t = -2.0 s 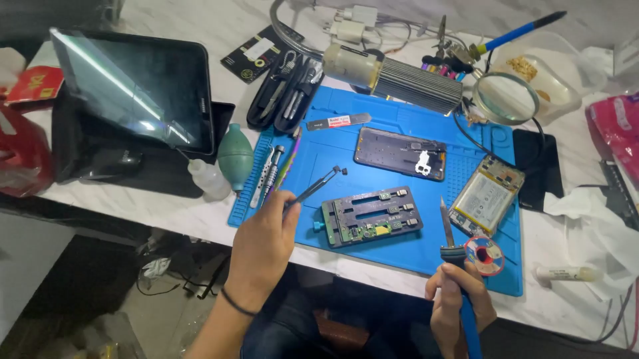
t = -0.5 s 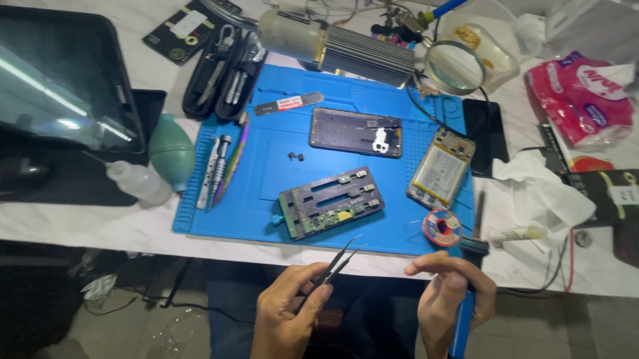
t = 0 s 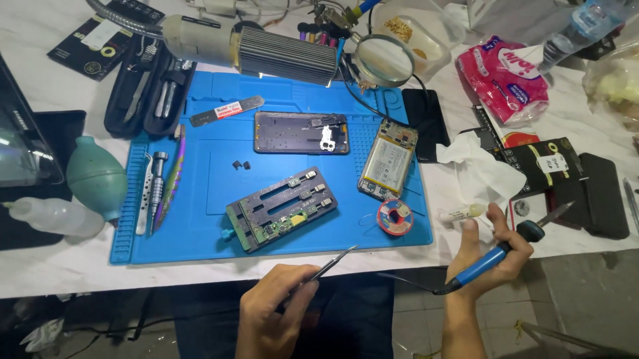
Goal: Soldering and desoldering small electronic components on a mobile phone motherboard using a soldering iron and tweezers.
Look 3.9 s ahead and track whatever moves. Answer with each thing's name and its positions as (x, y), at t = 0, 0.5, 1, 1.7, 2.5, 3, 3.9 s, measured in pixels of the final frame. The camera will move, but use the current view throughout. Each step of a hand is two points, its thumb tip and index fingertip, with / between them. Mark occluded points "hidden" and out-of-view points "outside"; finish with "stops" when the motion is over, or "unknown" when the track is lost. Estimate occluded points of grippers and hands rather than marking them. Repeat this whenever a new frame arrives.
blue-handled soldering iron with dark collar: (505, 250) (503, 243) (439, 274) (433, 273) (431, 271) (450, 267) (476, 278)
curved metal tweezers: (321, 271) (327, 273) (338, 279) (336, 276) (332, 277) (302, 265) (273, 256)
flux syringe: (462, 213) (469, 220) (395, 257) (390, 258) (388, 257) (411, 247) (461, 234)
left hand: (316, 285)/(319, 269) (313, 286)/(318, 270) (318, 290)/(320, 276) (317, 287)/(323, 275) (313, 289)/(321, 273) (292, 279)/(300, 268) (263, 266)/(265, 261)
right hand: (472, 220)/(497, 236) (468, 219)/(487, 236) (391, 267)/(419, 281) (386, 265)/(411, 279) (385, 265)/(411, 279) (404, 254)/(430, 272) (464, 225)/(468, 215)

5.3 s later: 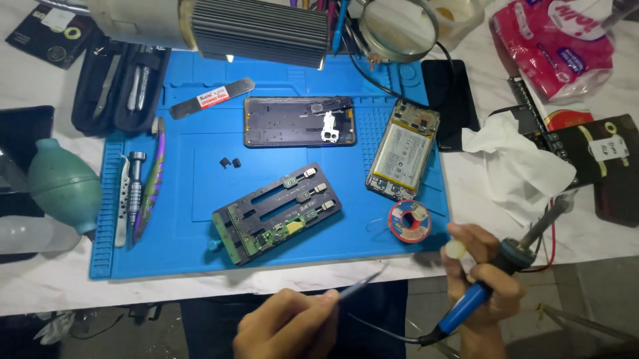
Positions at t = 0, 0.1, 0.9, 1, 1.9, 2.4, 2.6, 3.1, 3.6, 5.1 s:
blue-handled soldering iron with dark collar: (499, 272) (486, 281) (472, 305) (471, 306) (471, 303) (468, 295) (479, 284) (519, 237) (506, 251) (514, 243)
curved metal tweezers: (349, 291) (375, 302) (367, 319) (366, 320) (364, 320) (358, 313) (348, 306) (268, 270) stops
flux syringe: (456, 250) (440, 260) (423, 283) (422, 283) (421, 282) (418, 276) (433, 262) (478, 215) (476, 219) (493, 212)
left hand: (339, 296)/(338, 306) (363, 311)/(363, 309) (356, 329)/(358, 327) (356, 328)/(356, 329) (354, 328)/(354, 331) (348, 333)/(351, 318) (340, 325)/(345, 313) (261, 288)/(260, 282) stops
right hand: (448, 256)/(475, 272) (434, 271)/(463, 284) (424, 296)/(448, 307) (423, 295)/(447, 309) (421, 296)/(446, 308) (412, 281)/(439, 298) (425, 270)/(457, 283) (473, 213)/(507, 224) (464, 218)/(495, 230) (471, 208)/(503, 217)

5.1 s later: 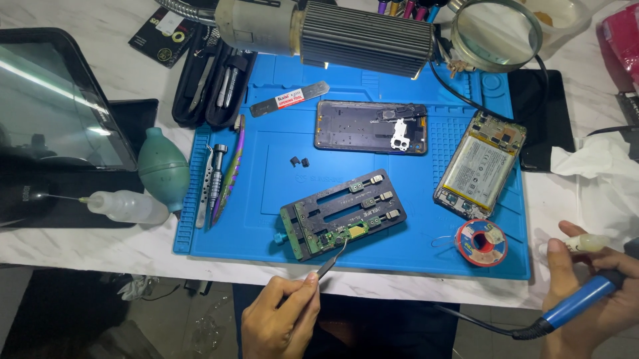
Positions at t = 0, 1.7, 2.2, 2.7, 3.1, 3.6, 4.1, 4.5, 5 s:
blue-handled soldering iron with dark collar: (605, 284) outside (492, 338) (439, 307) (385, 186) (321, 66) (333, 54) (327, 63) (422, 287)
curved metal tweezers: (324, 268) (318, 283) (338, 287) (312, 275) (328, 323) (285, 317) (239, 310) (232, 305) (233, 250)
flux syringe: (581, 244) (565, 246) stops
left hand: (317, 281)/(316, 278) (311, 301)/(313, 290) (338, 306)/(347, 282) (312, 293)/(333, 281) (324, 329)/(336, 336) unknown
right hand: (551, 236)/(594, 252) (590, 270)/(626, 280) (489, 341)/(478, 333) (445, 309)/(427, 297) (373, 178)/(387, 170) (304, 58)/(320, 48) (317, 41)/(322, 52) (313, 59)/(318, 93) (420, 282)/(430, 260)

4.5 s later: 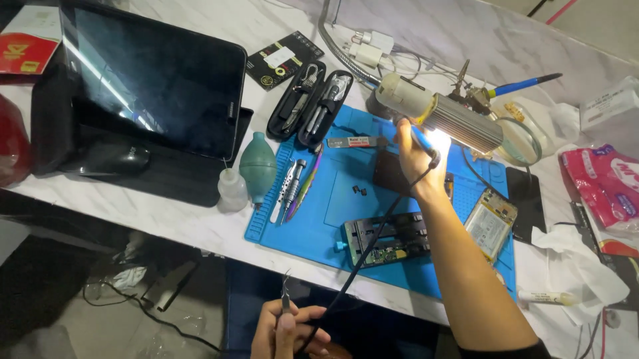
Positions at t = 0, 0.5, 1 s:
blue-handled soldering iron with dark collar: (411, 131) (464, 304) (448, 320)
curved metal tweezers: (286, 301) (312, 249) (324, 214)
left hand: (286, 308)/(301, 314) (314, 259)/(309, 245) (325, 219)/(320, 212)
right hand: (404, 125)/(395, 148) (465, 299)/(469, 285) (458, 328)/(459, 319)

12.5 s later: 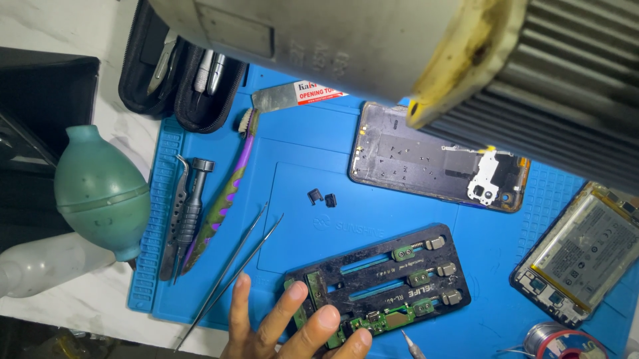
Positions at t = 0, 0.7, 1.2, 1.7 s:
left hand: outside/(369, 327) outside/(358, 338) outside outside

